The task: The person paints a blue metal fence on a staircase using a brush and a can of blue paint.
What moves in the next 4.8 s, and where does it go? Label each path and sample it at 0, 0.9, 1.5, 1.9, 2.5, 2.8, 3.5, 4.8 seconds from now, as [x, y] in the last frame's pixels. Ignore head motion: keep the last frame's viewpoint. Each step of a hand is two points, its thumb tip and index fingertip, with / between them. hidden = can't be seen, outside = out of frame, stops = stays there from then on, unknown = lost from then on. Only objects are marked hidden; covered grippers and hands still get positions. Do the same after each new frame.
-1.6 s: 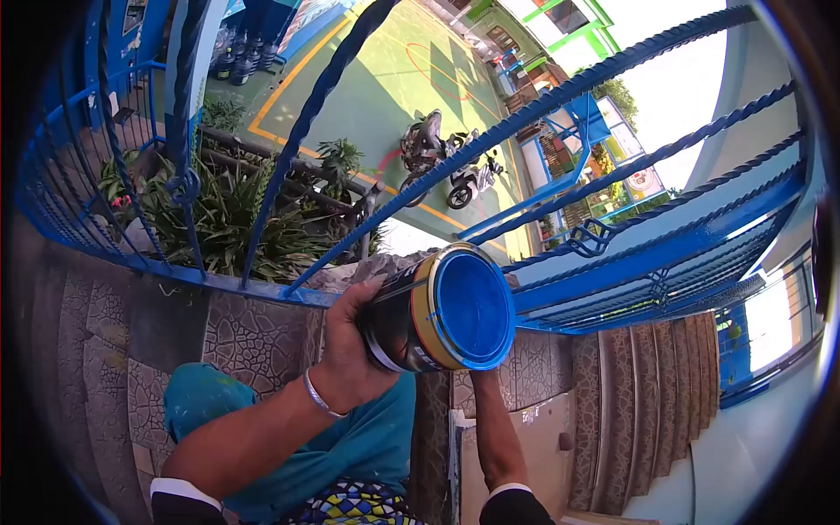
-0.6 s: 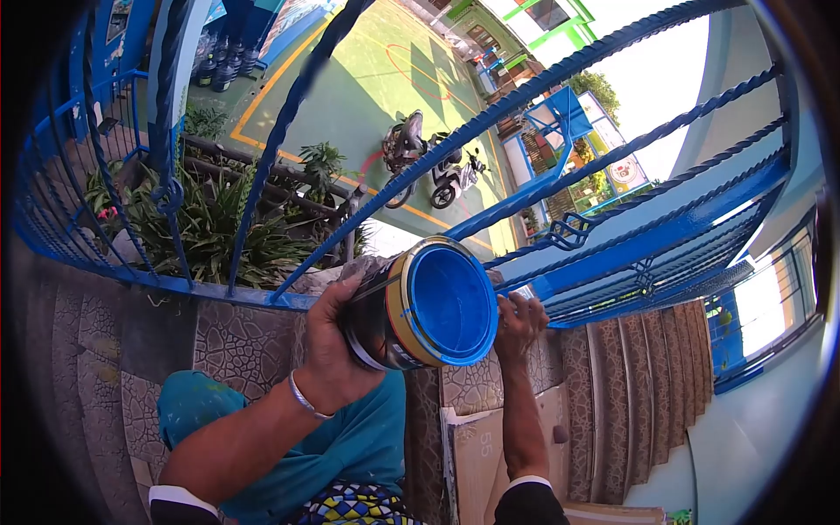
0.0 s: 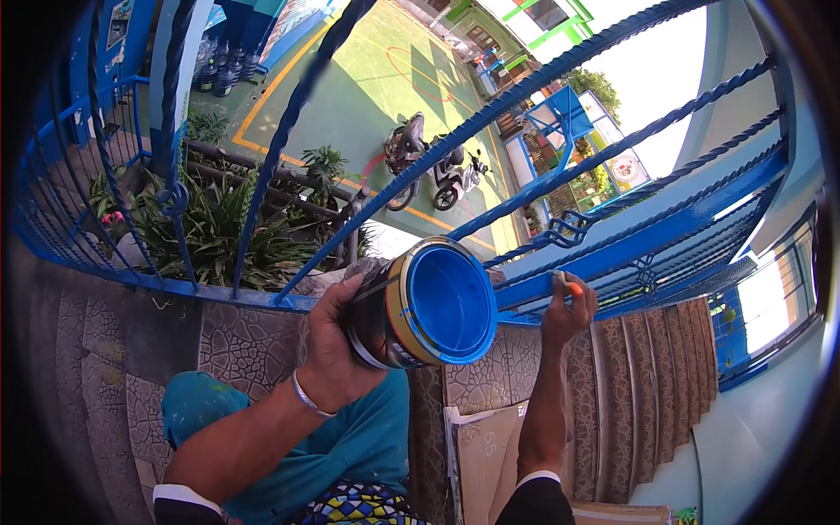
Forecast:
open can of blue paint: [423, 306] [420, 303] [419, 306] [409, 319] [350, 352] [321, 355] [315, 363] [287, 349]
paintbrush with orange-tipped handle: [566, 283] [570, 303] [561, 348] [602, 347] [573, 361] [417, 344] [524, 294] [515, 415]
left hand: [357, 279]/[401, 270] [365, 274]/[415, 270] [358, 282]/[409, 277] [361, 294]/[428, 299] [286, 336]/[361, 317] [258, 340]/[319, 305] [249, 362]/[325, 330] [262, 348]/[313, 328]
right hand: [559, 279]/[566, 274] [566, 300]/[568, 292] [576, 346]/[571, 336] [612, 345]/[613, 330] [549, 399]/[560, 346] [403, 387]/[417, 331] [501, 316]/[517, 284] [496, 434]/[522, 417]

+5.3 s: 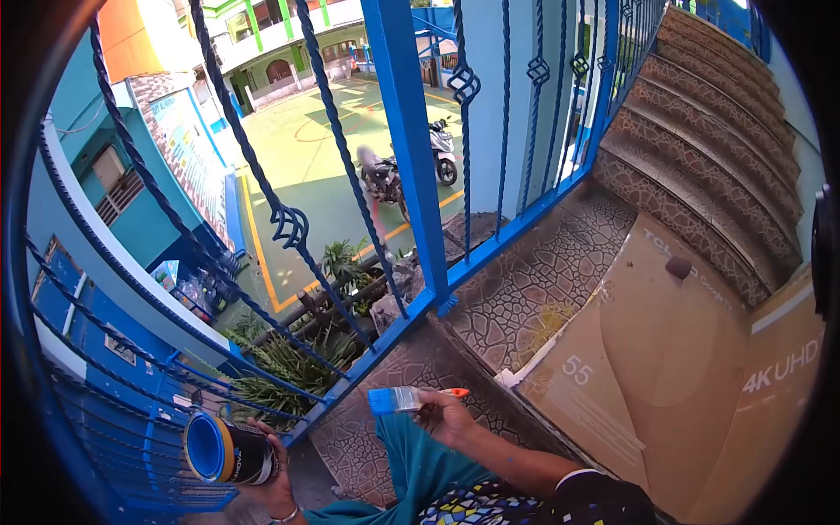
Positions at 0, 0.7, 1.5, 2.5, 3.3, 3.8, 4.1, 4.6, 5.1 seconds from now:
open can of blue paint: [228, 451] [196, 464] [198, 474] [197, 474] [185, 474] [187, 470] [195, 464] [174, 496] [195, 469]
paintbrush with orange-tipped handle: [416, 398] [460, 346] [417, 343] [417, 346] [399, 317] [422, 65] [389, 111] [349, 374] [358, 354]
left hand: [223, 458]/[243, 421] [197, 462]/[209, 433] [198, 473]/[207, 444] [198, 473]/[208, 444] [186, 488]/[185, 461] [196, 494]/[199, 479] [204, 489]/[206, 476] [177, 506]/[196, 517] [198, 497]/[192, 460]
right hand: [421, 394]/[411, 391] [457, 341]/[460, 336] [413, 338]/[441, 308] [412, 341]/[434, 309] [419, 307]/[398, 301] [451, 62]/[439, 36] [421, 116]/[403, 89] [375, 370]/[362, 370] [392, 318]/[375, 328]

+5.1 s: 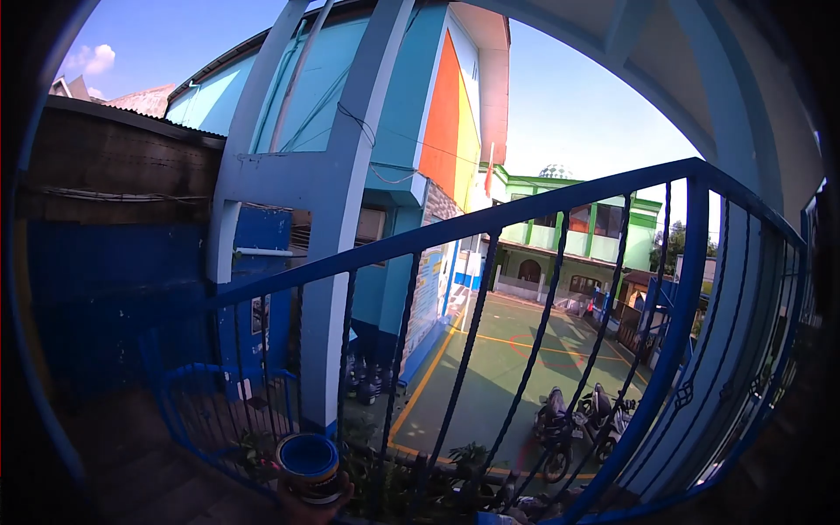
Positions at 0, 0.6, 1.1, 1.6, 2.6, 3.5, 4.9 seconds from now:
open can of blue paint: [308, 466] [322, 471] [308, 476] [244, 399] [215, 246] [200, 245] [215, 242]
paintbrush with orange-tipped handle: [509, 520] [566, 390] [492, 467] [415, 358] [422, 224] [311, 238] [562, 180]
left hand: [277, 472]/[315, 462] [287, 471]/[328, 464] [271, 475]/[315, 469] [238, 379]/[274, 386] [223, 244]/[250, 269] [210, 249]/[232, 261] [233, 241]/[256, 261]
right hand: [551, 513]/[537, 512] [571, 388]/[573, 377] [491, 470]/[494, 455] [414, 354]/[431, 348] [410, 229]/[421, 211] [310, 243]/[323, 226] [544, 179]/[559, 176]

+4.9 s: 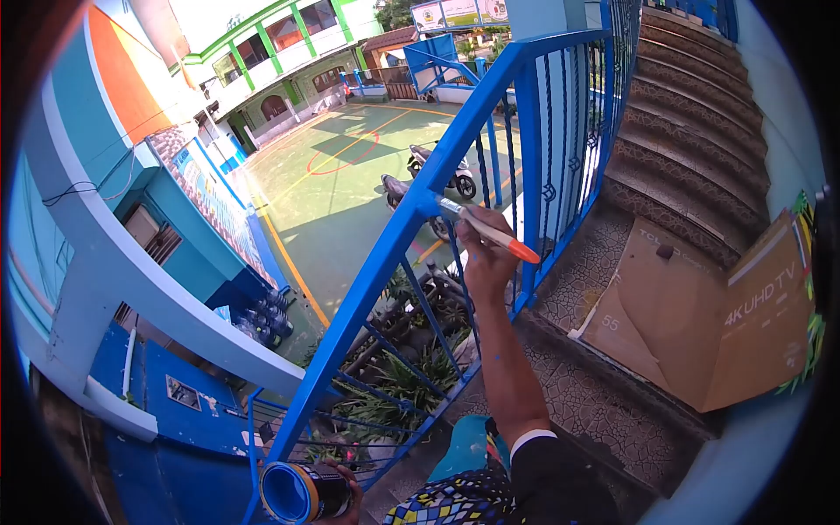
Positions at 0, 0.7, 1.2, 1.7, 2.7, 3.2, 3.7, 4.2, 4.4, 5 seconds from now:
open can of blue paint: [303, 493] [332, 439] [365, 388] [374, 392] [398, 365] [454, 322] [459, 311] [467, 317] [456, 324] [419, 344]
paintbrush with orange-tipped handle: [478, 226] [528, 126] [510, 160] [542, 84] [521, 125] [431, 224] [444, 189] [517, 135] [546, 167] [535, 144]
left hand: [296, 476]/[314, 455] [326, 414]/[350, 389] [360, 361]/[387, 335] [368, 360]/[397, 330] [378, 357]/[404, 324] [404, 335]/[433, 299] [406, 328]/[431, 295] [412, 325]/[448, 290] [409, 328]/[448, 294] [391, 349]/[439, 309]
right hand: [459, 229]/[467, 217] [512, 126]/[519, 117] [502, 159]/[505, 140] [537, 76]/[543, 66] [517, 145]/[510, 117] [436, 250]/[415, 229] [439, 212]/[428, 192] [502, 166]/[490, 143] [537, 200]/[523, 166] [525, 161]/[526, 139]

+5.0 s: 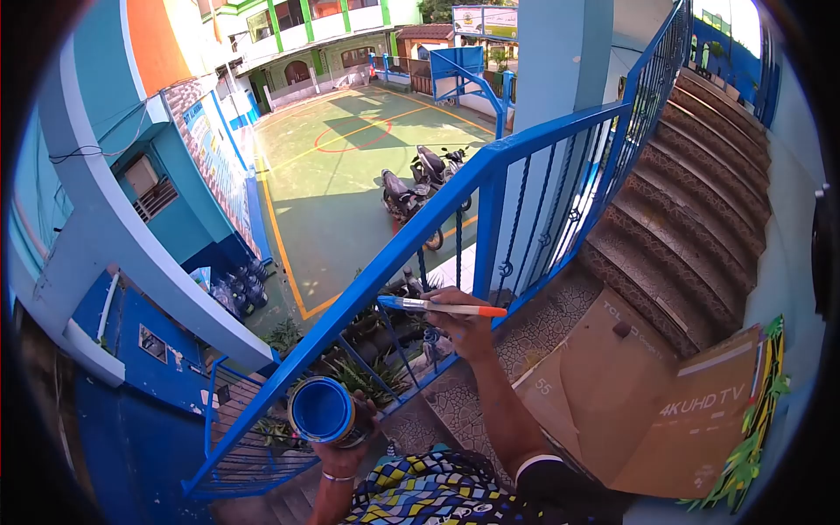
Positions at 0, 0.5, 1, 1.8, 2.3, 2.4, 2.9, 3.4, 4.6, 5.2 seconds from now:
open can of blue paint: [327, 413] [310, 427] [303, 436] [299, 444] [268, 474] [263, 479] [254, 491] [259, 481] [263, 476] [255, 487]
paintbrush with orange-tipped handle: [438, 307] [461, 263] [527, 206] [430, 287] [320, 399] [311, 411] [365, 350] [395, 330] [276, 436] [263, 442]
left hand: [309, 411]/[345, 394] [295, 427]/[320, 408] [291, 435]/[315, 412] [288, 441]/[305, 421] [261, 468]/[277, 454] [255, 474]/[270, 461] [244, 494]/[261, 481] [250, 473]/[267, 461] [259, 468]/[269, 461] [248, 480]/[261, 477]
right hand: [424, 320]/[429, 304] [446, 264]/[454, 253] [512, 201]/[522, 193] [420, 282]/[424, 271] [312, 396]/[309, 390] [305, 409]/[303, 401] [351, 344]/[354, 338] [378, 327]/[386, 317] [272, 433]/[267, 431] [259, 435]/[253, 435]

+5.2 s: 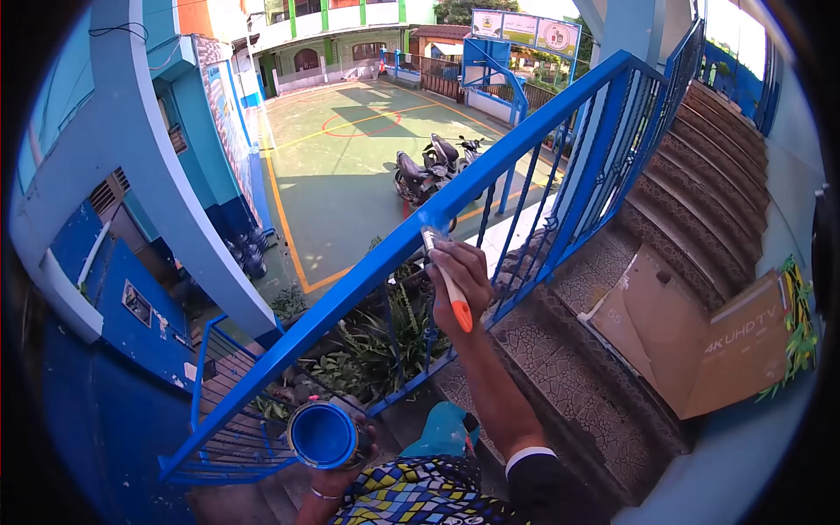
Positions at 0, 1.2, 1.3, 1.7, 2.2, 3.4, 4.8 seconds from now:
open can of blue paint: [328, 437] [340, 456] [344, 455] [346, 455] [319, 468] [239, 521] outside
paintbrush with orange-tipped handle: [444, 273] [303, 457] [308, 455] [323, 448] [286, 449] [186, 491] [189, 504]
left hand: [315, 425]/[344, 414] [307, 444]/[338, 430] [309, 442]/[340, 429] [312, 442]/[342, 430] [286, 459]/[303, 449] outside/[225, 509] [211, 524]/[216, 517]
right hand: [432, 265]/[435, 251] [303, 467]/[294, 451] [308, 466]/[300, 450] [314, 460]/[309, 442] [280, 457]/[278, 443] [187, 500]/[184, 489] [187, 505]/[188, 500]

